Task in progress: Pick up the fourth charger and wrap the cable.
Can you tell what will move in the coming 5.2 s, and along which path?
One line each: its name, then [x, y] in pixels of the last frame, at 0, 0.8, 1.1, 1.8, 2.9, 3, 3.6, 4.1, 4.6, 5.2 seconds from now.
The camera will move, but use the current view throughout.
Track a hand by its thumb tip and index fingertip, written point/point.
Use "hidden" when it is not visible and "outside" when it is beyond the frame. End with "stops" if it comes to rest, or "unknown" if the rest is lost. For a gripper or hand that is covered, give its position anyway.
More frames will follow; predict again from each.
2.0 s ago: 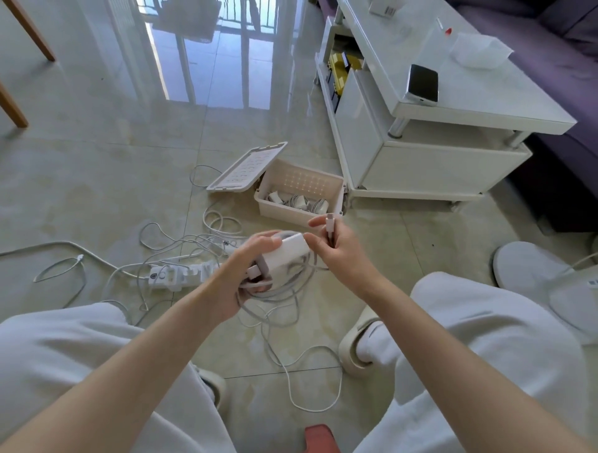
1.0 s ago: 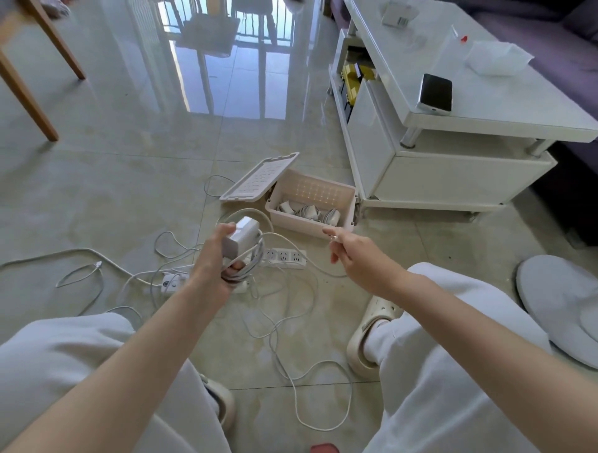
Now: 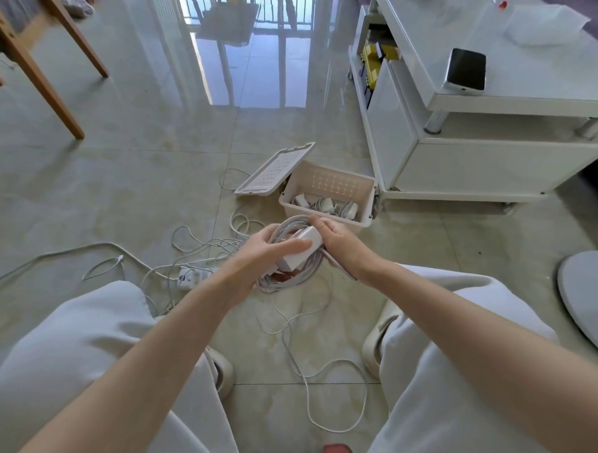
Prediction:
white charger with cable: [297, 250] [274, 227] [247, 223] [301, 224] [309, 241] [307, 244] [278, 243] [284, 224] [312, 227] [320, 232]
left hand: [316, 243]/[307, 231] [273, 197]/[273, 193] [238, 195]/[233, 194] [300, 198]/[313, 209] [324, 226]/[316, 213] [322, 229]/[313, 217] [285, 230]/[278, 226] [290, 207]/[282, 202] [322, 210]/[314, 196] [329, 212]/[327, 207]
right hand: [304, 213]/[296, 230] [329, 219]/[320, 221] [333, 232]/[333, 239] [325, 234]/[322, 241] [319, 225]/[324, 227] [323, 221]/[328, 222] [343, 199]/[343, 203] [362, 216]/[346, 222] [327, 240]/[315, 238] [336, 227]/[330, 222]

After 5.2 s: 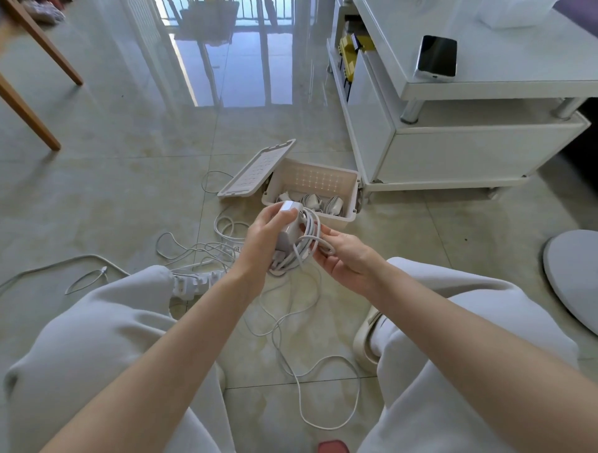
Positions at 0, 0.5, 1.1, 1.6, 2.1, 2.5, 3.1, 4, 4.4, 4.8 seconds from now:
white charger with cable: [292, 232] [294, 238] [278, 249] [279, 222] [298, 229] [282, 224] [292, 220] [313, 192] [324, 182] [317, 187]
left hand: [298, 211]/[298, 206] [311, 227]/[295, 213] [286, 237]/[277, 230] [291, 212]/[269, 191] [317, 235]/[301, 192] [289, 211]/[277, 191] [305, 209]/[296, 191] [305, 163]/[304, 166] [321, 179]/[317, 160] [271, 208]/[279, 202]
right hand: [308, 226]/[301, 221] [302, 242]/[304, 237] [302, 228]/[309, 229] [335, 203]/[336, 203] [307, 208]/[301, 214] [291, 199]/[286, 236] [310, 207]/[293, 215] [302, 171]/[300, 191] [322, 168]/[316, 187] [316, 178]/[323, 188]

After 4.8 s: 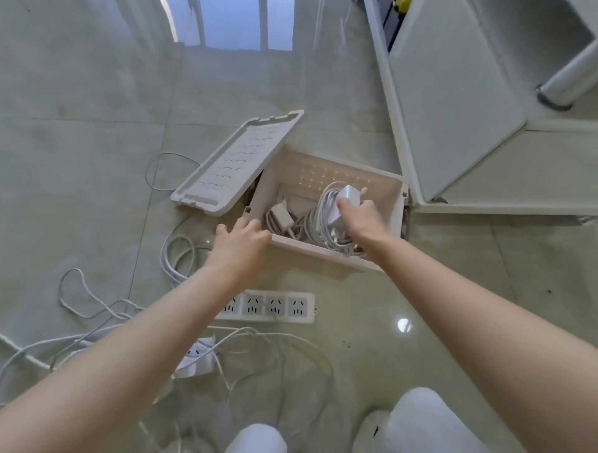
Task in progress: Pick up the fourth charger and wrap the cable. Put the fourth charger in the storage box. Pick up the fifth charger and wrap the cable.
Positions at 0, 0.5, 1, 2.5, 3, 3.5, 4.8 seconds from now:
white charger with cable: [340, 210] [293, 191] [295, 189] [300, 197] stops
white charger with cable: hidden hidden hidden [199, 316] [183, 320] [187, 318] outside
left hand: [256, 246]/[270, 232] [244, 250]/[260, 241] [247, 252]/[260, 241] [162, 358]/[147, 332] [175, 346]/[164, 318] [177, 343]/[165, 314] [9, 177]/[148, 258]
right hand: [340, 196]/[348, 208] [304, 189]/[297, 169] [305, 208]/[293, 190] [208, 333]/[197, 308] [214, 331]/[198, 332] [204, 312]/[198, 324] unknown

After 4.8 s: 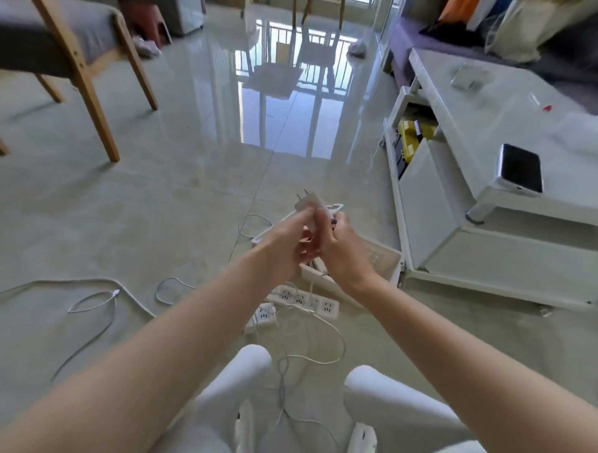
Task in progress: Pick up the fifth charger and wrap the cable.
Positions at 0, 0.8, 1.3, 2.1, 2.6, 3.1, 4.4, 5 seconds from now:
white charger with cable: [313, 207] [335, 315] [317, 291] [303, 260] [332, 279] [303, 303] [335, 289] [287, 288]
left hand: [315, 207]/[329, 224] [357, 313]/[338, 330] [325, 293]/[301, 291] [310, 245]/[303, 259] [349, 258]/[364, 280] [326, 297]/[307, 311] [358, 276]/[369, 294] [297, 282]/[277, 290]
right hand: [319, 206]/[315, 218] [361, 295]/[374, 328] [357, 283]/[349, 309] [299, 347]/[295, 344] [332, 321]/[332, 337] [360, 290]/[364, 301] [341, 319]/[329, 324] [356, 304]/[350, 307]

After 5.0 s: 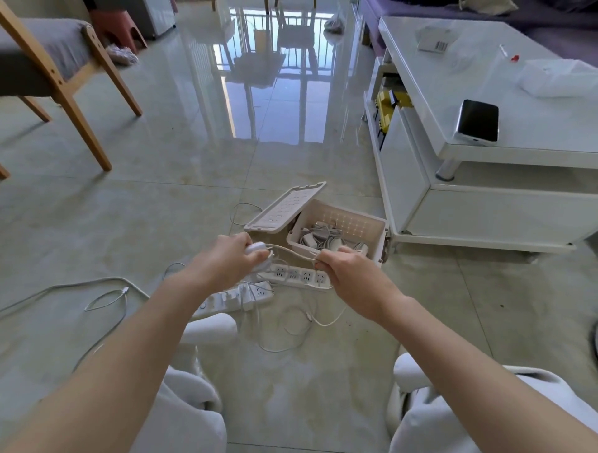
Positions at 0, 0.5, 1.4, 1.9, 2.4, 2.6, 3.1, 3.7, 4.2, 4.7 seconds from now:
white charger with cable: [259, 254] [274, 228] [297, 271] [289, 257] [285, 233] [291, 235] [292, 235] [271, 231] [268, 234] [274, 235]
left hand: [268, 248]/[252, 257] [278, 219]/[267, 227] [308, 262]/[296, 269] [296, 254]/[284, 246] [290, 229]/[277, 228] [287, 213]/[288, 226] [290, 219]/[310, 230] [263, 199]/[278, 227] [263, 214]/[282, 229] [270, 213]/[288, 229]
right hand: [320, 260]/[317, 265] [281, 284]/[272, 271] [326, 280]/[313, 286] [315, 256]/[321, 262] [300, 274]/[301, 275] [286, 290]/[286, 291] [300, 275]/[305, 270] [337, 263]/[330, 262] [301, 303]/[301, 251] [286, 307]/[296, 314]

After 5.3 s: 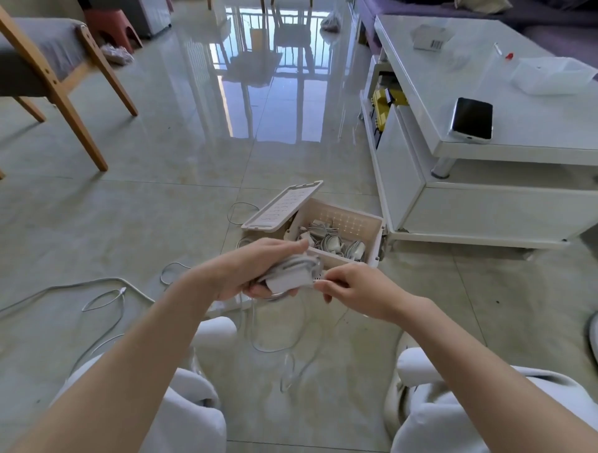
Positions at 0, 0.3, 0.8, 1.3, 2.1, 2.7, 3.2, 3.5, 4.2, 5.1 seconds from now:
white charger with cable: [291, 276] [285, 270] [294, 258] [290, 239] [289, 238] [281, 262] [279, 239] [283, 232] [277, 259] [280, 235]
left hand: [311, 243]/[313, 275] [296, 249]/[279, 268] [287, 262]/[283, 247] [293, 231]/[280, 227] [284, 225]/[305, 234] [290, 243]/[275, 253] [276, 222]/[267, 231] [272, 213]/[295, 223] [303, 233]/[296, 252] [289, 232]/[277, 221]
right hand: [312, 280]/[328, 301] [317, 262]/[324, 280] [326, 251]/[317, 267] [334, 243]/[324, 255] [318, 288]/[305, 293] [320, 246]/[328, 258] [283, 287]/[276, 278] [277, 290]/[270, 285] [312, 262]/[322, 269] [344, 225]/[337, 234]

